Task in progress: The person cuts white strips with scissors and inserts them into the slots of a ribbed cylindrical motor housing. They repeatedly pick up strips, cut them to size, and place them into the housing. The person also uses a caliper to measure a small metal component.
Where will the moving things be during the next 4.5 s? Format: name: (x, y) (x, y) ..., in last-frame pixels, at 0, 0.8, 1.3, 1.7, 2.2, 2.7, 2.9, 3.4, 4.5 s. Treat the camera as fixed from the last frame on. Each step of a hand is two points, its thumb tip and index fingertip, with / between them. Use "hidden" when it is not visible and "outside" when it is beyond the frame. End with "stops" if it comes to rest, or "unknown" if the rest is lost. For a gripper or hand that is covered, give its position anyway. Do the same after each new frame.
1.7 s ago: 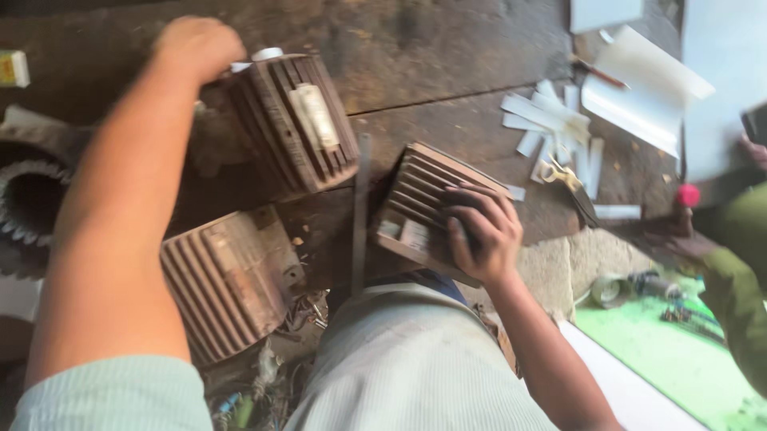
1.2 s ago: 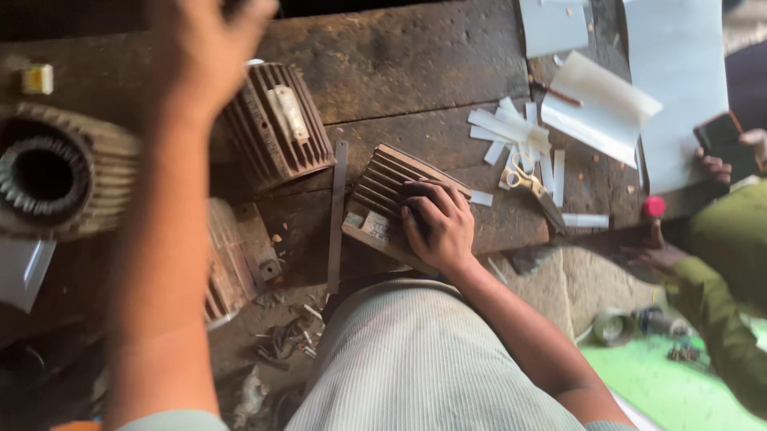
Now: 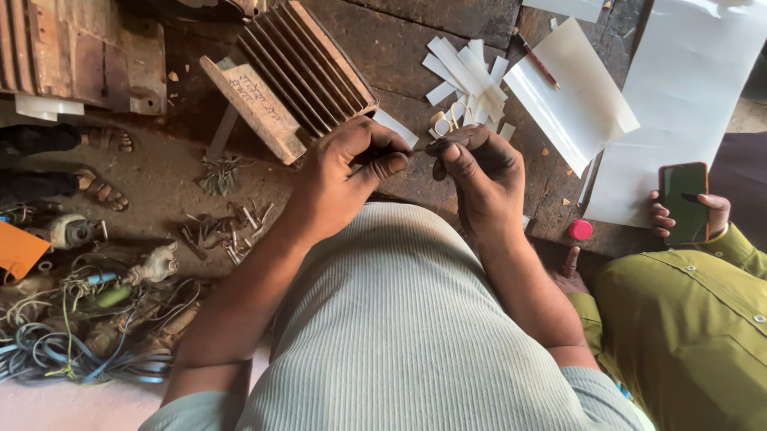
thin metal wire: (418, 151) (426, 175) (424, 192) (417, 197) (433, 180) (430, 160) (427, 145) (375, 74) (367, 49)
left hand: (403, 160)/(401, 145) (408, 169)/(418, 170) (407, 194)/(410, 184) (405, 193)/(415, 186) (407, 184)/(394, 186) (411, 162)/(399, 163) (409, 141)/(401, 142) (358, 67)/(358, 74) (349, 41)/(347, 50)
right hand: (451, 151)/(449, 148) (440, 203)/(438, 201) (435, 211)/(437, 209) (429, 213)/(433, 211) (464, 192)/(463, 185) (461, 166)/(462, 160) (453, 156)/(453, 153) (483, 56)/(467, 59) (407, 49)/(417, 6)

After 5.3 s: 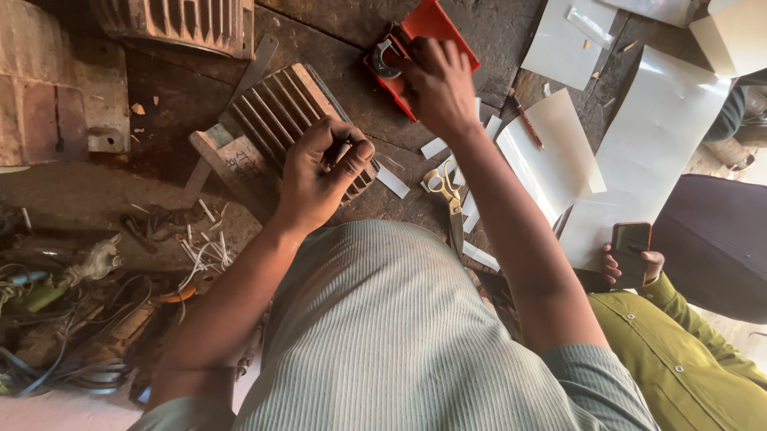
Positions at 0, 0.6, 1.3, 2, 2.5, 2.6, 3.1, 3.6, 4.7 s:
thin metal wire: (383, 157) (395, 166) (411, 263) (383, 277) (365, 286) (361, 288) (352, 276) (347, 271) (349, 270)
red plastic micrometer case: (419, 57) (413, 85) (413, 85) (413, 85) hidden hidden hidden hidden hidden
metal micrometer: (394, 57) (457, 98) (448, 270) (393, 304) (397, 320) (388, 308) (377, 295) (373, 295) (369, 293)
left hand: (368, 150)/(362, 153) (382, 169)/(382, 168) (401, 273)/(401, 268) (361, 281)/(359, 275) (350, 296)/(349, 292) (350, 299)/(349, 292) (341, 288)/(340, 278) (339, 283)/(340, 273) (338, 309)/(332, 276)
right hand: (417, 71)/(410, 49) (460, 118)/(467, 93) (436, 268)/(425, 250) (370, 315)/(372, 297) (435, 308)/(430, 288) (436, 305)/(434, 281) (428, 315)/(435, 263) (428, 312)/(440, 262) (436, 309)/(425, 254)

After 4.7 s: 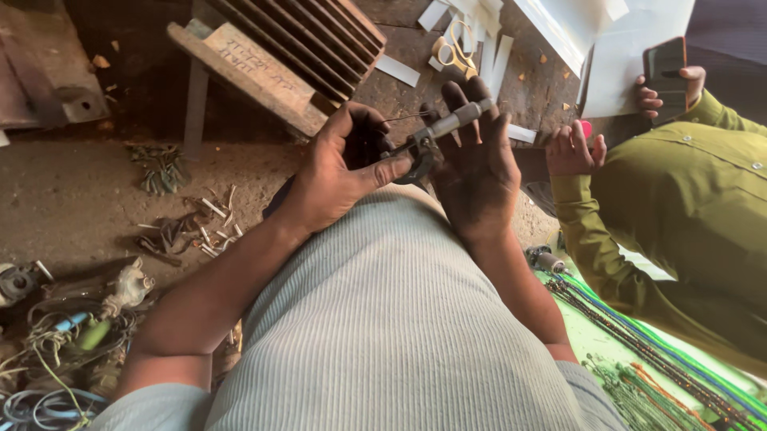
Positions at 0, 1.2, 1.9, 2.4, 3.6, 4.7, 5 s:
thin metal wire: (401, 117) (402, 116) (396, 115) (382, 112) (397, 102) (370, 92) (369, 94)
metal micrometer: (431, 134) (425, 130) (449, 155) (425, 137) (440, 105) (415, 79) (414, 81)
left hand: (403, 165)/(384, 134) (383, 127)/(380, 126) (378, 118)/(364, 115) (372, 103)/(366, 101) (394, 113)/(383, 112) (370, 89)/(360, 93) (368, 92)/(358, 97)
right hand: (511, 121)/(476, 80) (469, 119)/(468, 79) (433, 127)/(423, 120) (393, 126)/(394, 116) (412, 107)/(415, 109) (469, 66)/(457, 18) (469, 69)/(456, 18)

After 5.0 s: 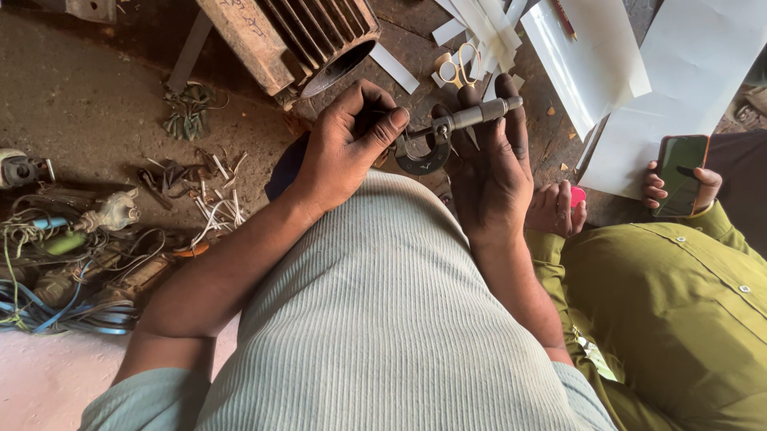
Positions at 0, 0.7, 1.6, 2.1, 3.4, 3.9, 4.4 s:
thin metal wire: (401, 122) (391, 123) (370, 134) (370, 131) (404, 146) (399, 150) (400, 153)
metal micrometer: (448, 123) (450, 129) (432, 135) (431, 135) (442, 142) (443, 135) (449, 138)
left hand: (401, 120)/(392, 122) (401, 128)/(391, 135) (403, 171)/(380, 137) (402, 168)/(379, 138) (409, 133)/(400, 125) (408, 141)/(396, 129) (411, 145)/(399, 135)
right hand: (501, 128)/(505, 80) (501, 129)/(513, 85) (491, 130)/(486, 101) (492, 131)/(480, 106) (494, 132)/(493, 88) (498, 126)/(494, 82) (500, 129)/(503, 84)

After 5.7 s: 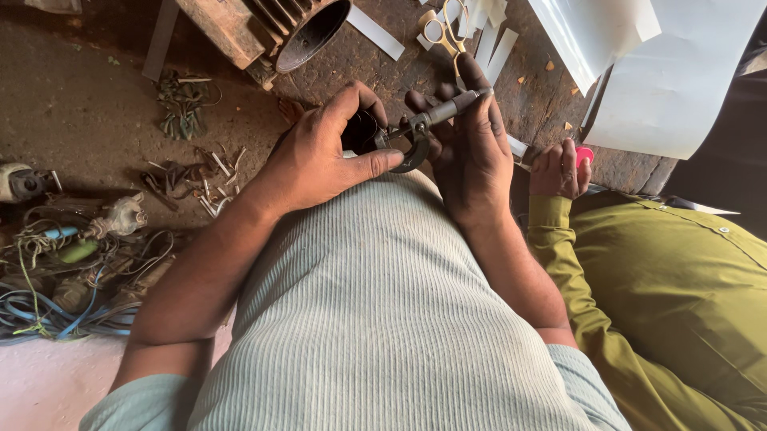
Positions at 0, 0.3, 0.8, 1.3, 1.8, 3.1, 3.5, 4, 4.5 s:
thin metal wire: (374, 122) (375, 124) hidden hidden hidden (270, 71) hidden hidden hidden
metal micrometer: (424, 121) (425, 122) (445, 62) outside outside hidden hidden hidden hidden
left hand: (398, 163)/(377, 122) (399, 162)/(380, 125) (337, 116)/(342, 113) (334, 106)/(321, 110) (324, 120)/(314, 141) (284, 96)/(285, 100) (292, 125)/(293, 98) (388, 103)/(378, 58) (389, 66)/outside
right hand: (492, 100)/(467, 59) (483, 103)/(466, 67) (476, 47)/(470, 17) outside (428, 5)/outside (378, 62)/(363, 5) outside (477, 30)/outside outside

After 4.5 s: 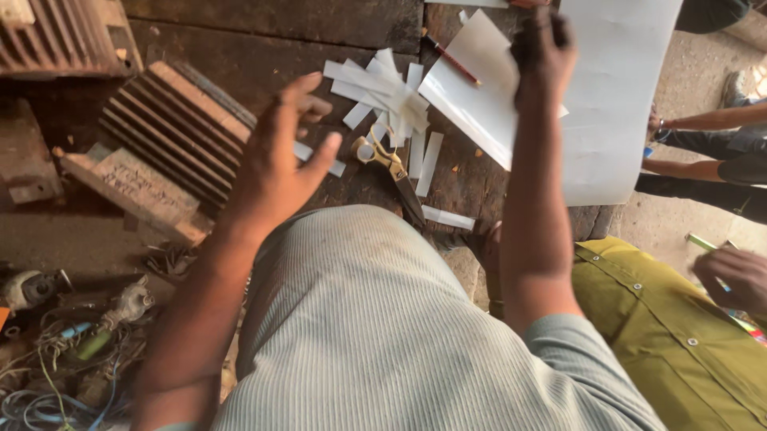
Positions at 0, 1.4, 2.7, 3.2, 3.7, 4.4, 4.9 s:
white insulation strip: hidden (348, 197) (346, 237) (341, 220) (326, 235) (338, 240) (368, 227)
left hand: (336, 137)/(311, 78) (354, 180)/(348, 149) (355, 221)/(355, 212) (340, 226)/(327, 198) (327, 230)/(329, 221) (344, 227)/(341, 216) (367, 212)/(366, 206)
right hand: (534, 8)/(537, 4) (372, 167)/(377, 145) (367, 228)/(371, 219) (364, 220)/(369, 206) (334, 246)/(338, 235) (358, 229)/(362, 221) (384, 218)/(386, 209)

